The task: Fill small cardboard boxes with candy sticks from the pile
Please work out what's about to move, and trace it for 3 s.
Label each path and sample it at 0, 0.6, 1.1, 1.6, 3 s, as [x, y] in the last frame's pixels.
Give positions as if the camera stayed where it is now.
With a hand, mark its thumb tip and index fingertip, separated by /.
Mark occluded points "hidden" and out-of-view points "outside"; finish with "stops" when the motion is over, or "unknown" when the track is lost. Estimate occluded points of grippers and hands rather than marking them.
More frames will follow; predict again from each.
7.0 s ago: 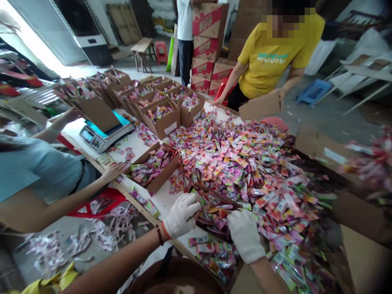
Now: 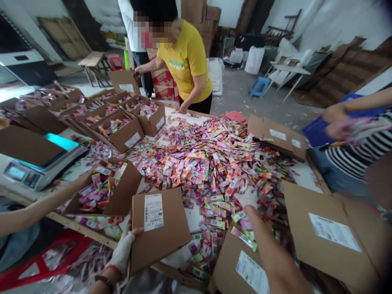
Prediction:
small cardboard box with white label: [159, 227] [169, 219] [168, 217] [166, 219] [182, 221]
handful of colorful candy sticks: hidden hidden [214, 194] [224, 188] [178, 207]
left hand: [144, 227]/[143, 224] [151, 226]/[152, 223] [152, 224]/[152, 222] [149, 227]/[149, 223] [137, 217]/[138, 209]
right hand: [234, 193]/[247, 186] [221, 196]/[230, 194] [213, 198]/[219, 194] [217, 190]/[225, 186] [169, 232]/[163, 219]

